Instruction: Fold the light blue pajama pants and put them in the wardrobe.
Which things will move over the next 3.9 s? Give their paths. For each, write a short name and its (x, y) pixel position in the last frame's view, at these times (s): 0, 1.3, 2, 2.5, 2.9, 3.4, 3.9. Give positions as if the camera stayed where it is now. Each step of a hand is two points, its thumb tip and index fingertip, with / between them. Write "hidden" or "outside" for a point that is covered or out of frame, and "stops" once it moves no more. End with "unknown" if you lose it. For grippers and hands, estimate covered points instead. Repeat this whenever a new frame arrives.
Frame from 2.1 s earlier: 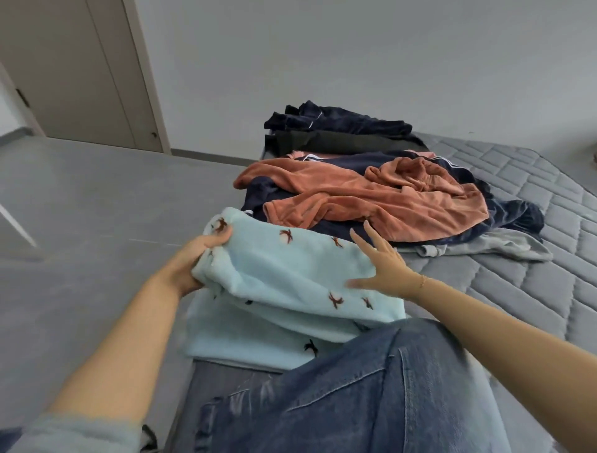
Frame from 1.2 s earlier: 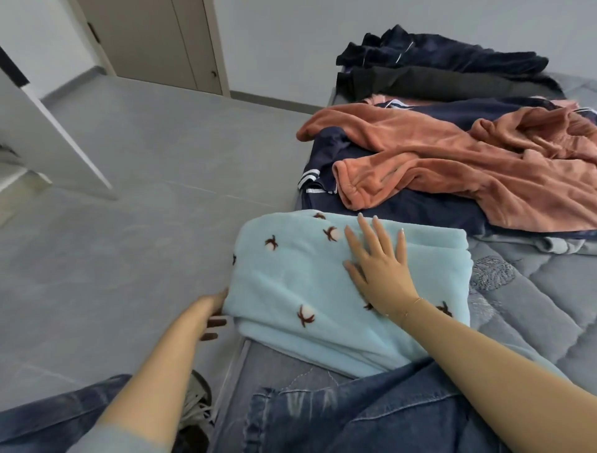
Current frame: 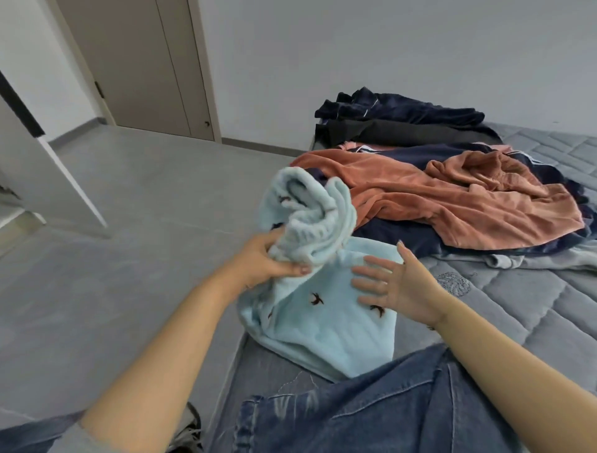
light blue pajama pants: (315, 285) (322, 292) (310, 292) (311, 287) (302, 289) (308, 291) (307, 294)
left hand: (313, 272)/(313, 243) (314, 241)/(305, 239) (257, 278)/(243, 280) (234, 273)/(235, 283) (230, 264)/(231, 259) (307, 205)/(305, 220) (304, 217)/(283, 226)
right hand: (393, 242)/(361, 261) (364, 255)/(363, 264) (348, 273)/(365, 240) (367, 303)/(360, 319) (368, 308)/(366, 301) (385, 241)/(386, 265) (377, 247)/(376, 265)

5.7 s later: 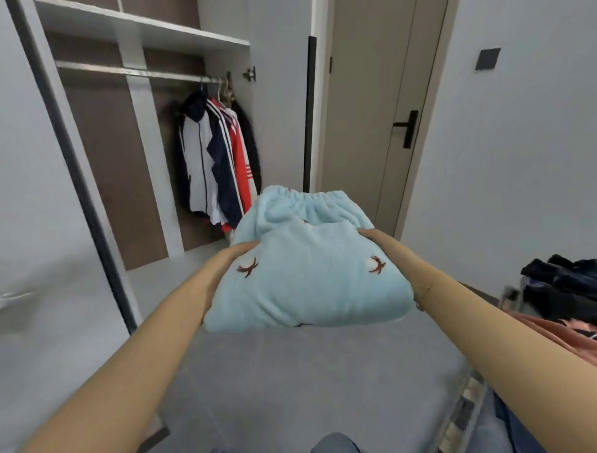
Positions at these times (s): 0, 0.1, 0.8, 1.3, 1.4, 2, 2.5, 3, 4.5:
light blue pajama pants: (310, 266) (292, 242) (238, 48) outside outside (213, 17) (210, 26) (214, 11) (221, 10)
right hand: (356, 234)/(344, 244) (334, 221)/(325, 230) (268, 51)/(264, 71) outside outside outside (190, 10)/(190, 19) outside/(204, 7) (230, 0)/outside

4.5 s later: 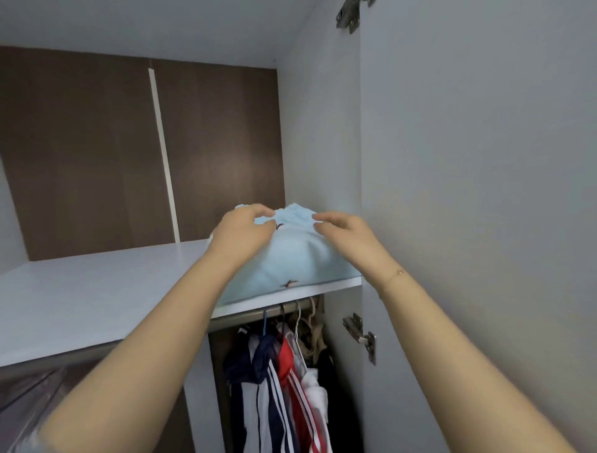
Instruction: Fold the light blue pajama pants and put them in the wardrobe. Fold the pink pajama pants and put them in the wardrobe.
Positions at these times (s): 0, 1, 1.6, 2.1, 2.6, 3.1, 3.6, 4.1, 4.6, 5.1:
light blue pajama pants: (291, 254) (238, 364) hidden hidden hidden hidden hidden hidden hidden hidden
left hand: (272, 219)/(276, 210) outside unknown

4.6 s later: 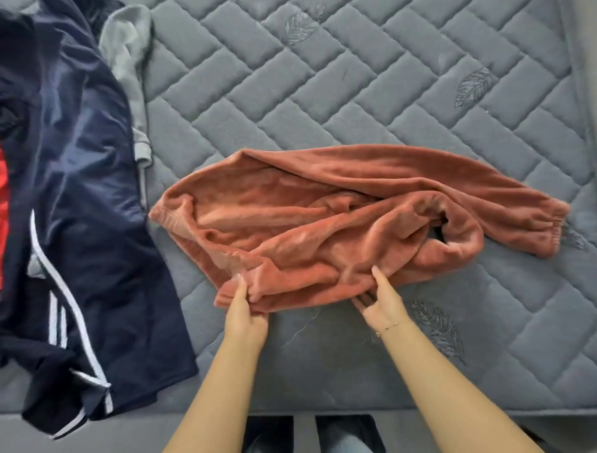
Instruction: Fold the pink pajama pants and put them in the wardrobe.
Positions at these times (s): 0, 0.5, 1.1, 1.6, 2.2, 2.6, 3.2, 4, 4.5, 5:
pink pajama pants: (331, 224) (297, 250) (345, 257) (373, 260) (383, 260) (387, 261) (385, 268) (343, 264) (333, 264) (316, 272)
left hand: (244, 272)/(253, 272) (163, 355)/(171, 343) (345, 339)/(339, 338) (458, 336)/(447, 334) (390, 298)/(397, 307) (408, 332)/(412, 332) (400, 327)/(411, 327) (278, 375)/(268, 370) (206, 331)/(201, 332) (168, 334)/(155, 322)
right hand: (368, 266)/(369, 274) (356, 322)/(349, 332) (511, 341)/(502, 337) outside (586, 259)/(586, 259) (577, 267)/(586, 266) outside (371, 348)/(361, 345) (260, 351)/(260, 349) (248, 380)/(251, 382)

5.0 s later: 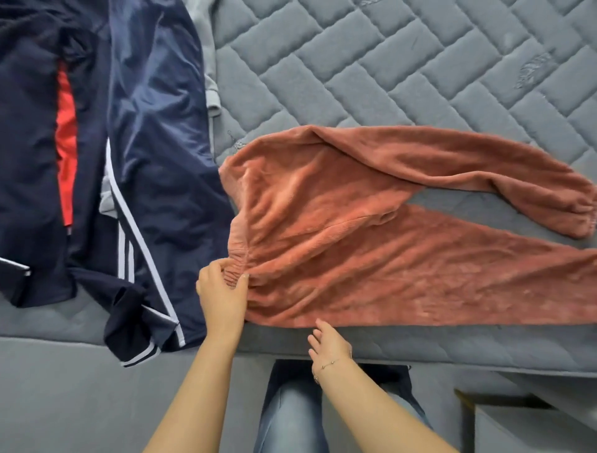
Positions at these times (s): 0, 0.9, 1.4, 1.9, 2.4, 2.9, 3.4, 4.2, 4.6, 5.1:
pink pajama pants: (387, 229) (382, 202) (467, 203) (459, 244) (457, 269) (433, 265) (418, 262) (430, 265) (418, 266) (403, 268)
left hand: (246, 275)/(233, 263) (449, 154)/(430, 173) (490, 203)/(482, 193) (460, 244)/(467, 243) (458, 292)/(465, 292) (409, 272)/(386, 264) (325, 183)/(309, 203) (267, 285)/(267, 274) (237, 293)/(219, 289) (238, 255)/(231, 263)
right hand: (312, 323)/(310, 328) (564, 182)/(547, 190) outside outside outside (482, 319)/(474, 315) (387, 256)/(372, 260) (371, 305)/(367, 303) (361, 307)/(357, 308) (342, 310)/(343, 315)

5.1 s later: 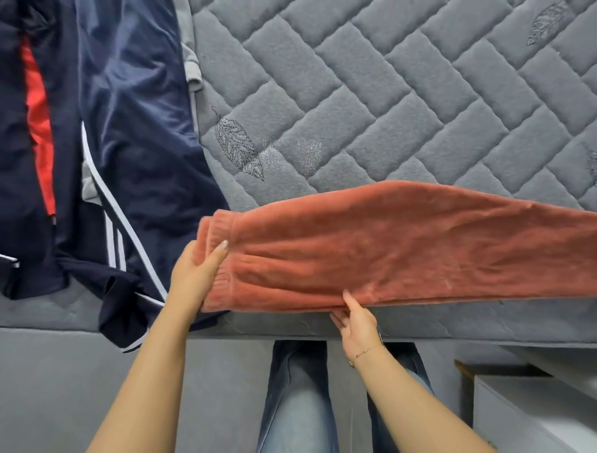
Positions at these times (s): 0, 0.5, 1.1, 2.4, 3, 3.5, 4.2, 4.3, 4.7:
pink pajama pants: (401, 248) (402, 253) (434, 254) (475, 255) (440, 256) (431, 245) (448, 247) (450, 249) (499, 250)
left hand: (227, 240)/(222, 249) (315, 282)/(312, 248) (390, 314)/(400, 279) (520, 277)/(521, 269) (415, 250)/(406, 240) (399, 184)/(389, 179) (549, 263)/(541, 237) (547, 262)/(539, 237) (579, 246)/(580, 239)
right hand: (339, 292)/(341, 296) (367, 290)/(357, 292) (462, 283)/(439, 280) (583, 295)/(579, 300) (459, 252)/(455, 212) (471, 225)/(473, 213) outside outside outside

